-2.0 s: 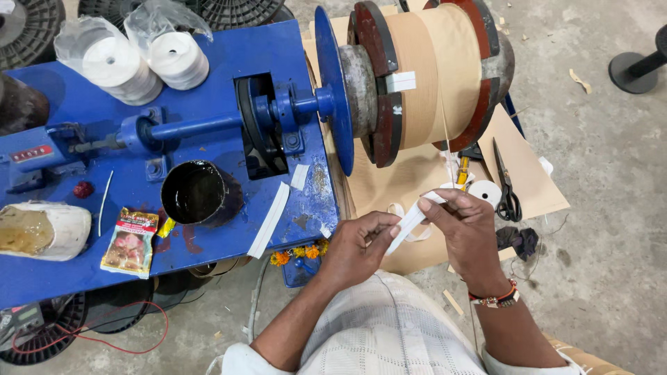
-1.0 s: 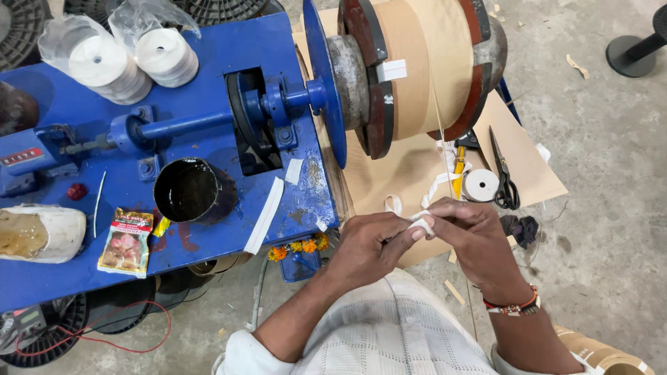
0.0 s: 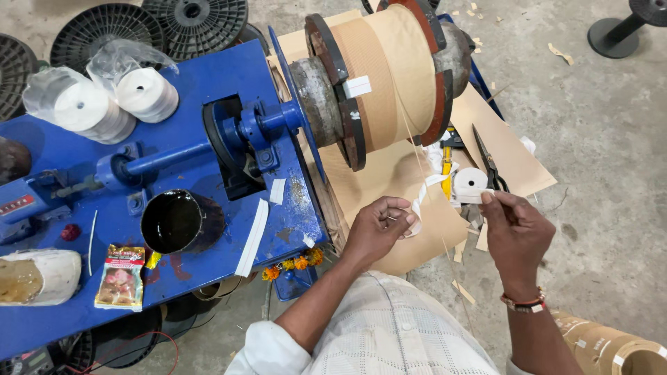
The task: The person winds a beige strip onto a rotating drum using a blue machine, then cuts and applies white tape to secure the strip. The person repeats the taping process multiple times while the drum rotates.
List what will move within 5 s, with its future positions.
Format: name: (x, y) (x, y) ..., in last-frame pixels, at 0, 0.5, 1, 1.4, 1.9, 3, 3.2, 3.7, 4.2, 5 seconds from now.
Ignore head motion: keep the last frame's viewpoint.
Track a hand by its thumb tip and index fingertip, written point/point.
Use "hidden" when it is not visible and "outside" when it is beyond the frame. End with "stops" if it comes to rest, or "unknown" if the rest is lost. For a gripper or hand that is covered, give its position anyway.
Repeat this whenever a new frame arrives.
white tape strip: (474, 196) (426, 201) (390, 81) (394, 72) (400, 77) (386, 69) (381, 67) (374, 36) hidden hidden
thin beige winding strip: (416, 154) (416, 154) (416, 154) (416, 154) (411, 173) (406, 190) (405, 198) (404, 192) (404, 187) (399, 178)
blue metal disc on shaft: (297, 106) (297, 106) (297, 106) (297, 106) (297, 106) (287, 101) (288, 97) (280, 89) (287, 90) (285, 93)
left hand: (414, 219)/(411, 208) (409, 199)/(409, 203) (374, 82)/(366, 84) (373, 75)/(364, 79) (378, 83)/(369, 81) (359, 76)/(373, 61) (354, 72)/(369, 58) (349, 37)/(358, 22) (364, 66)/(370, 59) (357, 46)/(365, 38)
right hand: (479, 200)/(479, 196) (444, 196)/(442, 194) (401, 75)/(410, 75) (412, 62)/(420, 64) (416, 215)/(414, 201) (413, 242)/(408, 228) (417, 254)/(411, 241) (415, 252)/(412, 239) (411, 237)/(406, 229) (406, 226)/(402, 218)

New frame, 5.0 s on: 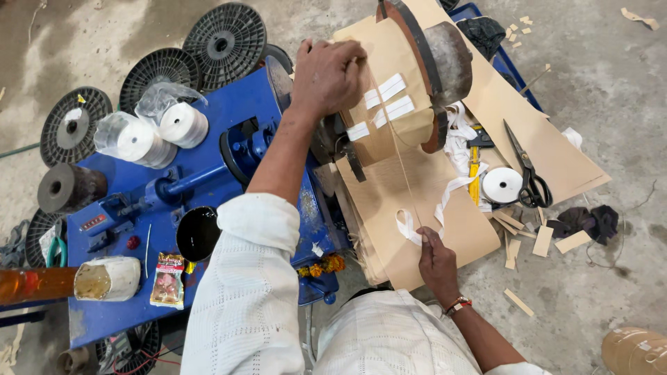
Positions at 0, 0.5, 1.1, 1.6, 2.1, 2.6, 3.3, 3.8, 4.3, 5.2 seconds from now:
thin beige winding strip: (407, 185) (410, 197) (413, 198) (413, 196) (414, 190) stops
left hand: (352, 61)/(361, 51) (308, 150)/(276, 122) (311, 150)/(291, 133) (311, 150)/(293, 133) (312, 149)/(292, 132) (305, 144)/(287, 126) (310, 150)/(293, 136) (302, 139)/(287, 123) (307, 142)/(289, 125) (317, 158)/(295, 141)

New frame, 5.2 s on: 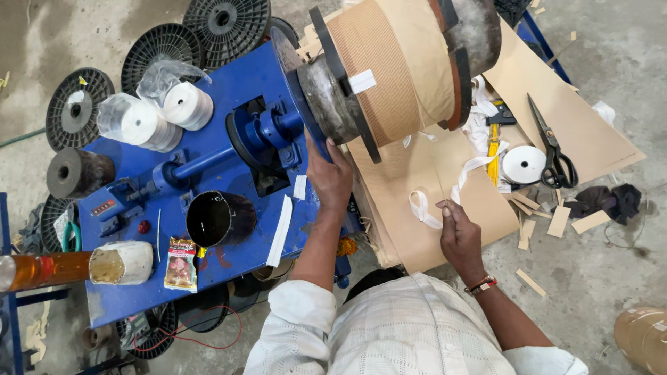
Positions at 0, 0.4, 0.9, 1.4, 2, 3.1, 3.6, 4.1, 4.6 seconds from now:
winding drum wrapped in beige paper: (390, 69) (392, 67) (393, 66) (394, 68) (393, 68) (397, 68) (394, 66) (394, 59) (392, 49)
white tape strip: hidden hidden (425, 119) (425, 119) (425, 119) (425, 119) (425, 119) (422, 87) (416, 91)
thin beige winding strip: (432, 170) (442, 173) (442, 173) (442, 175) (439, 174) (435, 156) (432, 137) (442, 128) (442, 127)
left hand: (328, 137)/(304, 120) (322, 130)/(296, 105) (317, 111)/(290, 88) (305, 86)/(289, 63) (323, 130)/(295, 106) (406, 93)/(411, 66) (400, 77)/(407, 49) (398, 61)/(402, 38) (419, 110)/(413, 94)
right hand: (445, 208)/(440, 202) (458, 221)/(459, 209) (458, 224)/(456, 212) (458, 225)/(457, 215) (451, 220)/(449, 210) (441, 184)/(437, 176) (437, 157)/(434, 153) (441, 98)/(457, 76) (432, 94)/(451, 73)

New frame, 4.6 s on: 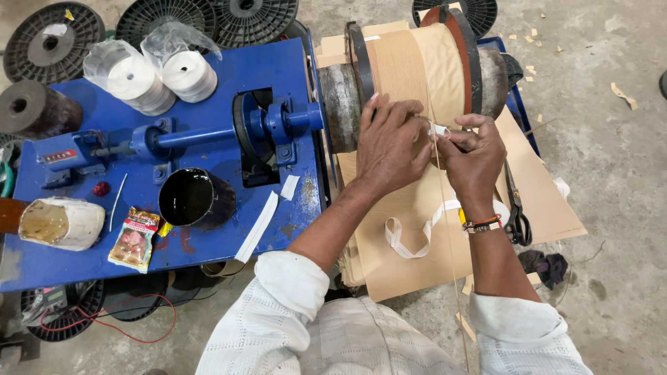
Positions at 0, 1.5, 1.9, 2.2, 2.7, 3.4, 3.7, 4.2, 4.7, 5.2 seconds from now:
winding drum wrapped in beige paper: (414, 85) (415, 93) (413, 93) (411, 95) stops
thin beige winding strip: (439, 167) (433, 159) (431, 155) (432, 155) (430, 164) (418, 168) stops
left hand: (424, 146)/(422, 130) (421, 134)/(421, 131) (416, 136)/(432, 127) (415, 119)/(429, 98) (431, 118)/(426, 85) (409, 122)/(427, 101) (399, 122)/(423, 109) (420, 139)/(399, 127) (419, 139)/(403, 144) (417, 144)/(404, 143)
right hand: (437, 135)/(457, 122) (430, 166)/(437, 156) (426, 162)/(429, 136) (422, 153)/(435, 125) (431, 153)/(424, 126) (418, 193)/(416, 177) (417, 190)/(416, 176) (415, 177)/(413, 162) stops

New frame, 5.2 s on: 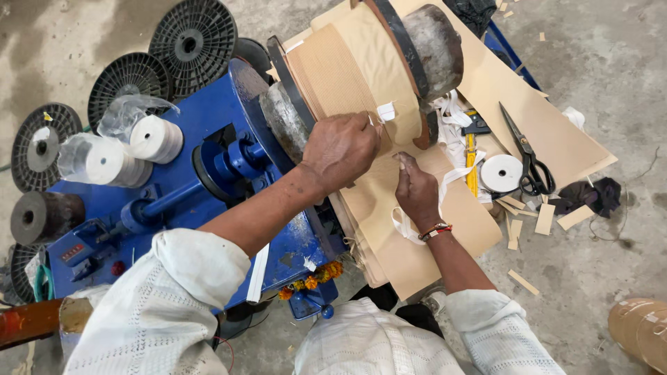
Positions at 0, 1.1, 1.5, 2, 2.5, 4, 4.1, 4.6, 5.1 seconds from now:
white tape strip: (385, 112) (382, 114) (380, 111) (379, 103) (371, 86) hidden hidden hidden hidden
thin beige winding strip: (394, 152) (395, 151) (393, 151) (392, 148) (396, 159) (391, 154) (388, 146) (402, 163) (402, 161)
blue metal disc on shaft: (258, 123) (258, 123) (258, 123) (258, 123) (251, 105) (254, 110) (254, 104) (256, 113) (259, 127)
left hand: (380, 133)/(367, 136) (363, 136)/(365, 125) (369, 137)/(370, 129) (366, 127)/(366, 115) (358, 73)/(356, 60) (345, 78)/(350, 69) (334, 63)/(339, 53) (356, 129)/(367, 100) (356, 105)/(364, 87)
right hand: (401, 161)/(396, 149) (400, 165)/(395, 152) (399, 167)/(394, 154) (398, 172)/(393, 161) (409, 192)/(403, 183) (394, 164)/(387, 157) (393, 160)/(386, 153) (429, 179)/(416, 174) (520, 173)/(532, 146)

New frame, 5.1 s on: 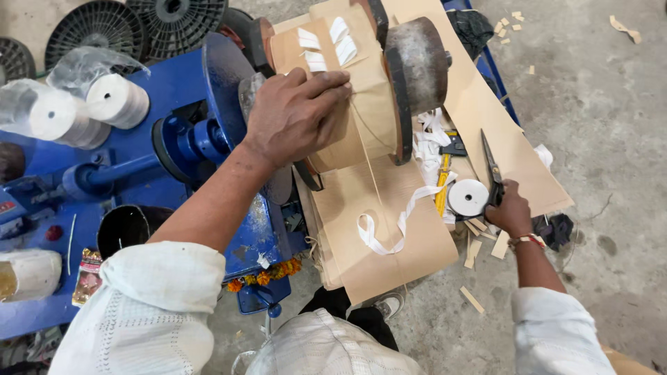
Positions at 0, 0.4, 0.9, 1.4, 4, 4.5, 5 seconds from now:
winding drum wrapped in beige paper: (331, 92) (334, 91) (347, 86) (360, 92) (349, 67) (337, 86) (340, 92)
thin beige winding strip: (372, 177) (372, 177) (372, 177) (372, 177) (372, 177) (372, 177) (369, 197)
black-handled scissors: (494, 177) (508, 227) (410, 238) (489, 160) hidden (444, 162) (444, 162)
left hand: (336, 107)/(347, 90) (341, 103)/(347, 91) (355, 107)/(357, 92) (358, 106)/(361, 92) (393, 81)/(389, 82) (351, 108)/(354, 97) (351, 112)/(355, 94)
right hand: (486, 200)/(502, 176) (521, 269)/(507, 230) (444, 276)/(436, 237) (491, 182)/(482, 166) (196, 252)/(191, 240) (419, 271)/(421, 271) (407, 229)/(398, 234)

